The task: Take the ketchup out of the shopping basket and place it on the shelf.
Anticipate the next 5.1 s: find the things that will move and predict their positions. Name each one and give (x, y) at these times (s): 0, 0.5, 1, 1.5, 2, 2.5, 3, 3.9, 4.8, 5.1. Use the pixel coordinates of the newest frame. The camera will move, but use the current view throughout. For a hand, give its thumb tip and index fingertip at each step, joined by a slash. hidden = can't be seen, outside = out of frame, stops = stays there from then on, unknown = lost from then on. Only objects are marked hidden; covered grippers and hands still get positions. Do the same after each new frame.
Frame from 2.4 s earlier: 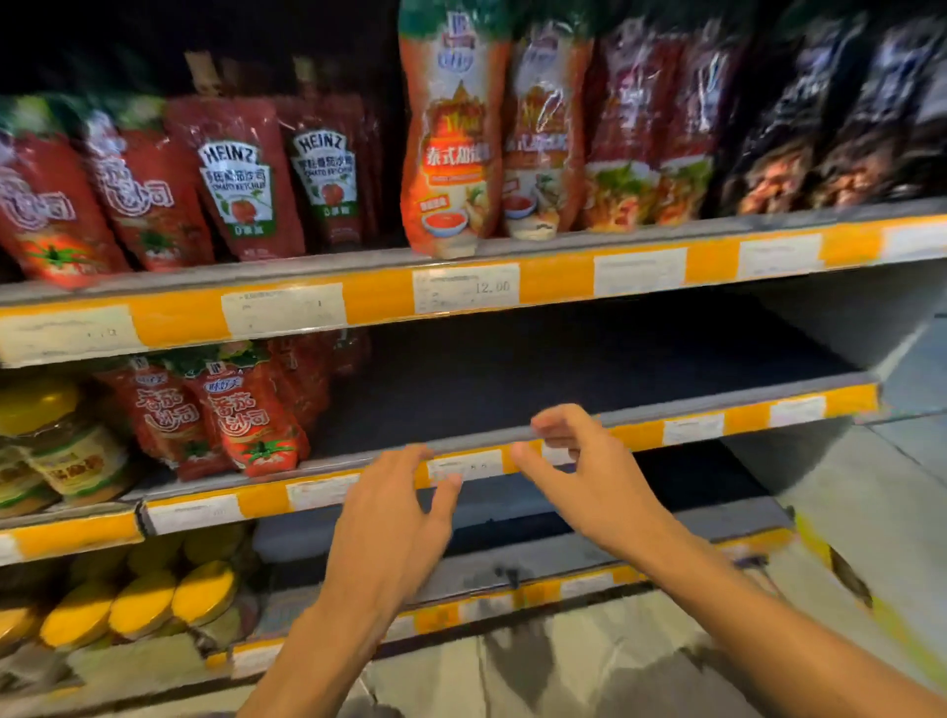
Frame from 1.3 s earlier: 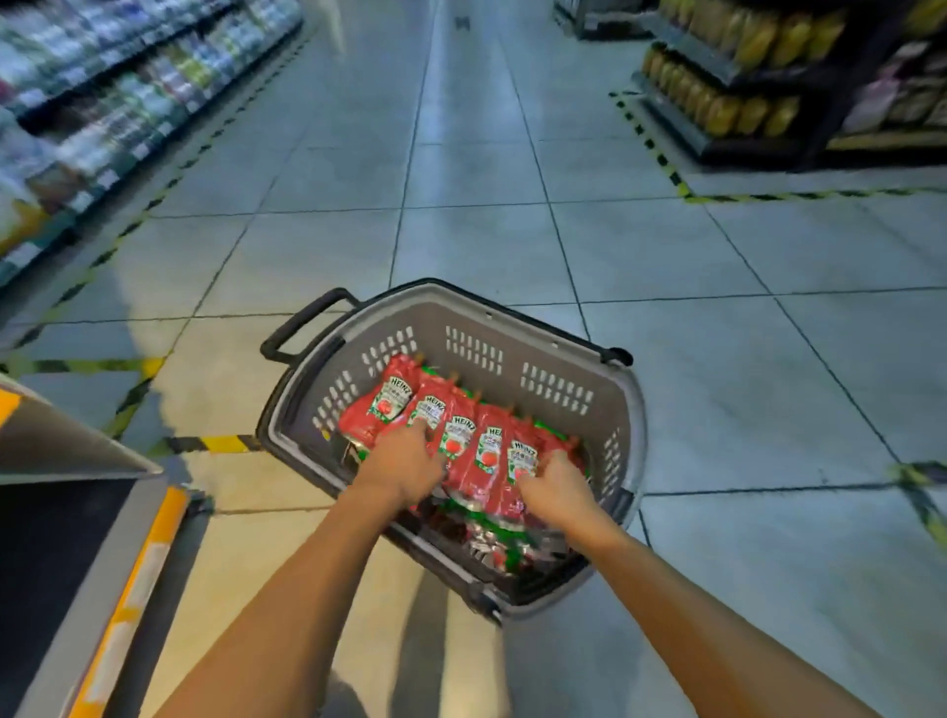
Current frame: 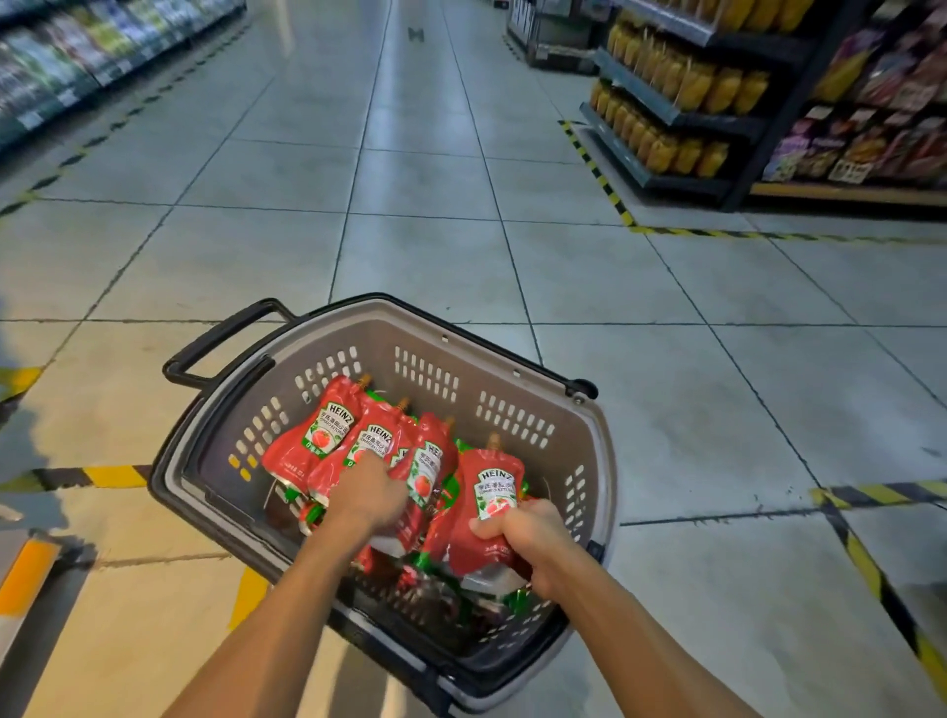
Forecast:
red Heinz ketchup pouch: (487, 508) (350, 481) hidden hidden hidden hidden hidden hidden hidden hidden
red Heinz ketchup pouch: (422, 477) (113, 494) hidden hidden hidden hidden hidden hidden hidden hidden
left hand: (389, 490)/(386, 478) (167, 509)/(167, 467) unknown
right hand: (467, 535)/(479, 518) (347, 499)/(365, 453) unknown

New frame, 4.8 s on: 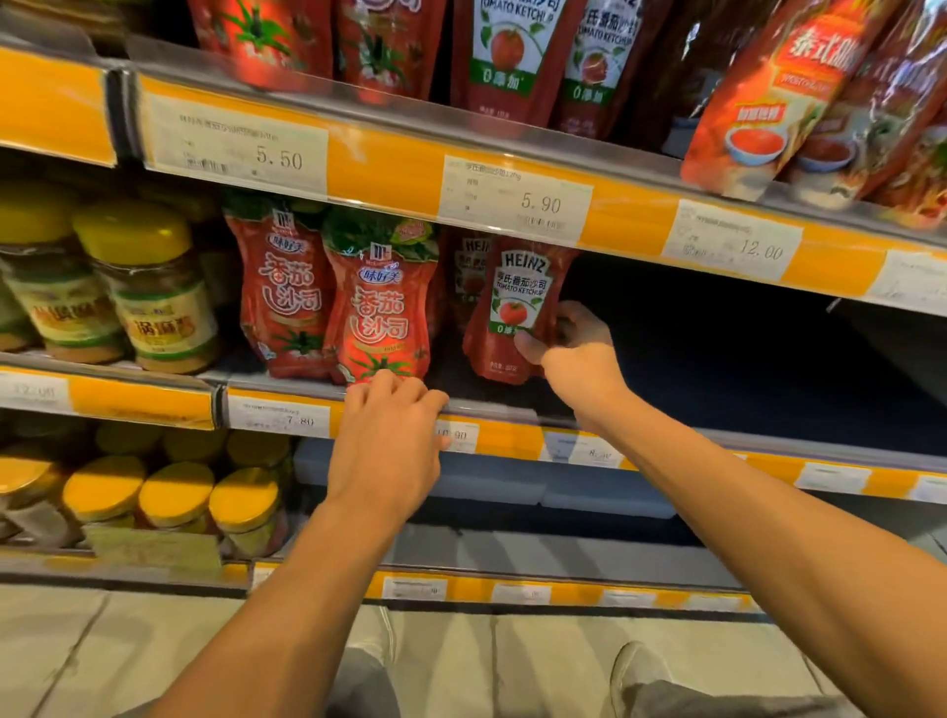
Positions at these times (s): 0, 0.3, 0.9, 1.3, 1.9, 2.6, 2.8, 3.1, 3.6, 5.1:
red Heinz ketchup pouch: (516, 303) (488, 295) (466, 297) (465, 297) (486, 296) stops
left hand: (451, 428)/(447, 389) (432, 424)/(437, 400) (430, 426)/(434, 401) (437, 427)/(443, 393) (779, 519)/(736, 480) unknown
right hand: (514, 336)/(531, 313) (490, 323)/(512, 297) (462, 331)/(481, 301) (474, 333)/(494, 310) (923, 541)/(921, 526) unknown

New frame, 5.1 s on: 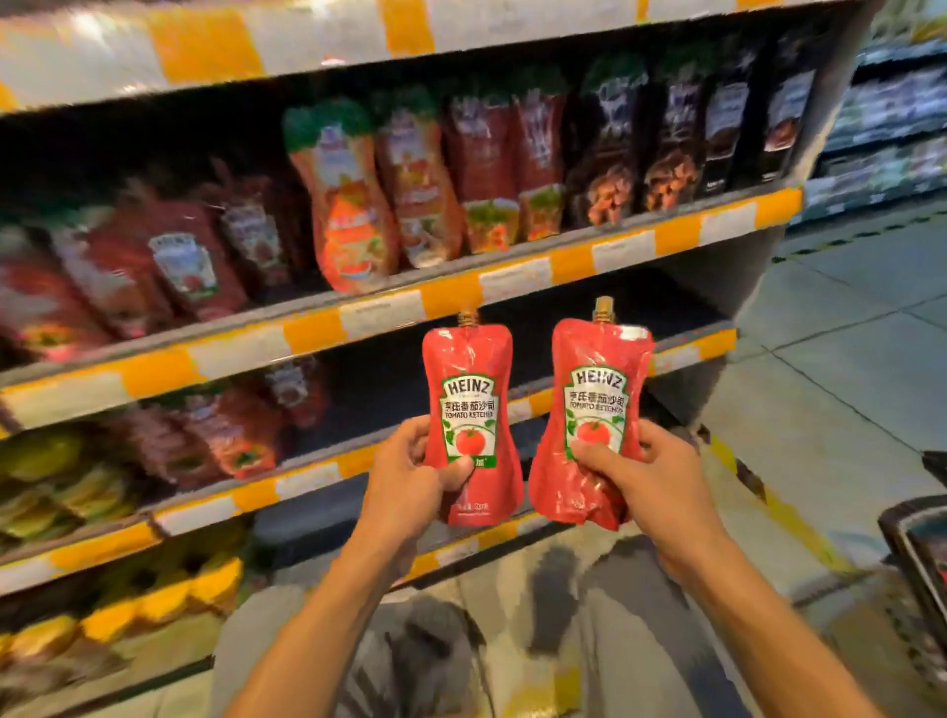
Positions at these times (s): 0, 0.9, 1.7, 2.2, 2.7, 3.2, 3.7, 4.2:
red Heinz ketchup pouch: (593, 419) (363, 384) (368, 376) (370, 371) (370, 371) (370, 371) (367, 366) (342, 350)
red Heinz ketchup pouch: (471, 422) (292, 415) (303, 400) (314, 400) (297, 403) (285, 410) stops
left hand: (469, 469)/(458, 428) (308, 436)/(280, 426) (312, 421)/(285, 409) (317, 427)/(291, 408) (299, 492)/(285, 468) (314, 486)/(308, 459) (357, 465)/(353, 439) (352, 465)/(358, 442)
right hand: (571, 448)/(581, 434) (361, 399)/(367, 386) (368, 390)/(397, 367) (326, 430)/(328, 408) (311, 426)/(318, 409) (348, 400)/(363, 393) (367, 396)/(375, 374) (345, 380)/(352, 354)

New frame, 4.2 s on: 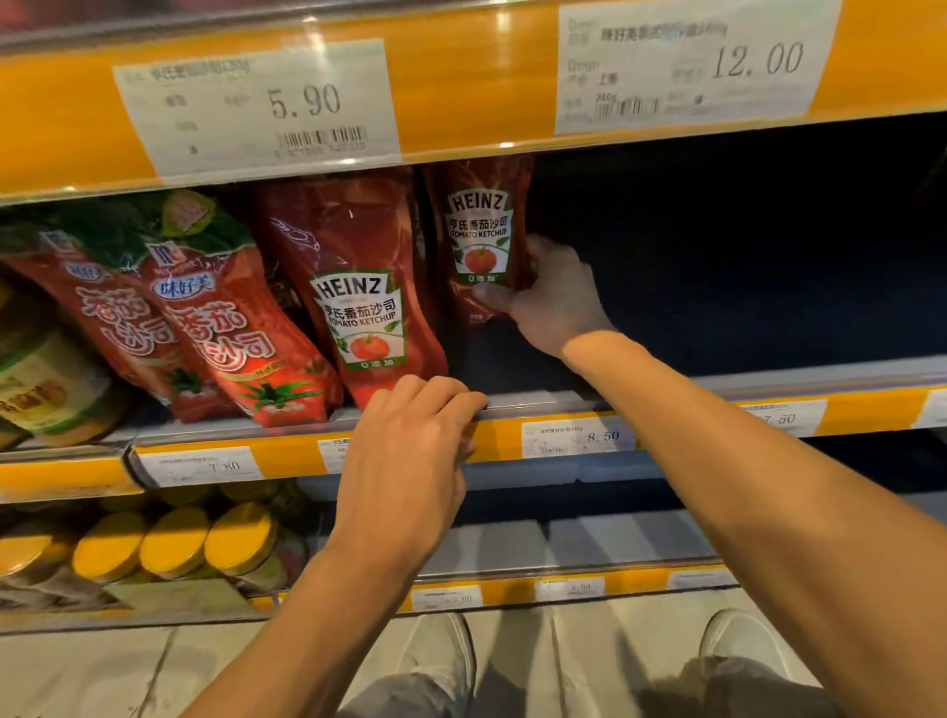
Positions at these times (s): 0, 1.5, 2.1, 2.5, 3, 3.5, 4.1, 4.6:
red Heinz ketchup pouch: (479, 234) (501, 241) stops
red Heinz ketchup pouch: hidden outside outside outside outside outside hidden (919, 351)

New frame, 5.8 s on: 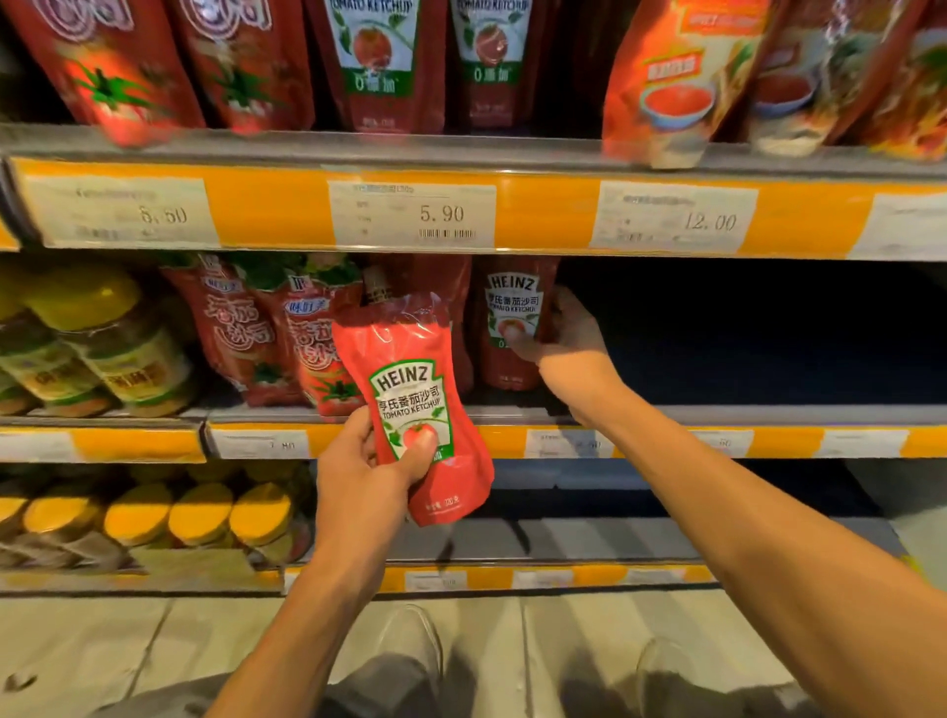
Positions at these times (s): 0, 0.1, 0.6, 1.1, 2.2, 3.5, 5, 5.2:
red Heinz ketchup pouch: (513, 318) (511, 314) (510, 311) (512, 279) hidden hidden hidden hidden
red Heinz ketchup pouch: (414, 415) (409, 411) (436, 415) (538, 416) (513, 332) (551, 347) hidden hidden
left hand: (432, 435)/(422, 412) (429, 434)/(417, 411) (454, 440)/(441, 407) (544, 438)/(533, 402) (456, 429)/(462, 406) (738, 472)/(727, 437) outside outside
right hand: (500, 330)/(523, 299) (498, 329)/(520, 295) (496, 331)/(526, 304) (557, 484)/(551, 428) (532, 362)/(536, 336) (881, 473)/(892, 461) outside outside

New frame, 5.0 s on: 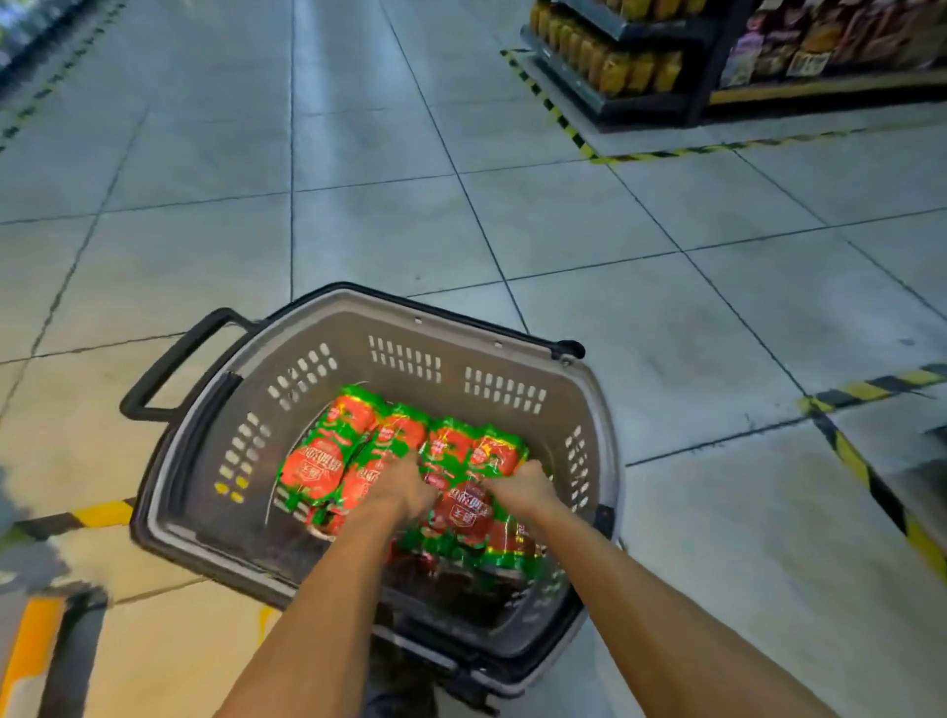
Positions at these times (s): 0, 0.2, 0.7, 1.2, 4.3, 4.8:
green and red ketchup pouch: (476, 491) (475, 494) (471, 491) (469, 467) hidden hidden
green and red ketchup pouch: (440, 471) (443, 464) (438, 466) (400, 455) hidden hidden
left hand: (431, 486)/(415, 458) (439, 475)/(425, 451) (441, 469)/(430, 455) (398, 440)/(386, 408) unknown
right hand: (480, 482)/(504, 479) (467, 472)/(513, 462) (465, 456)/(495, 466) (470, 437)/(481, 430) unknown

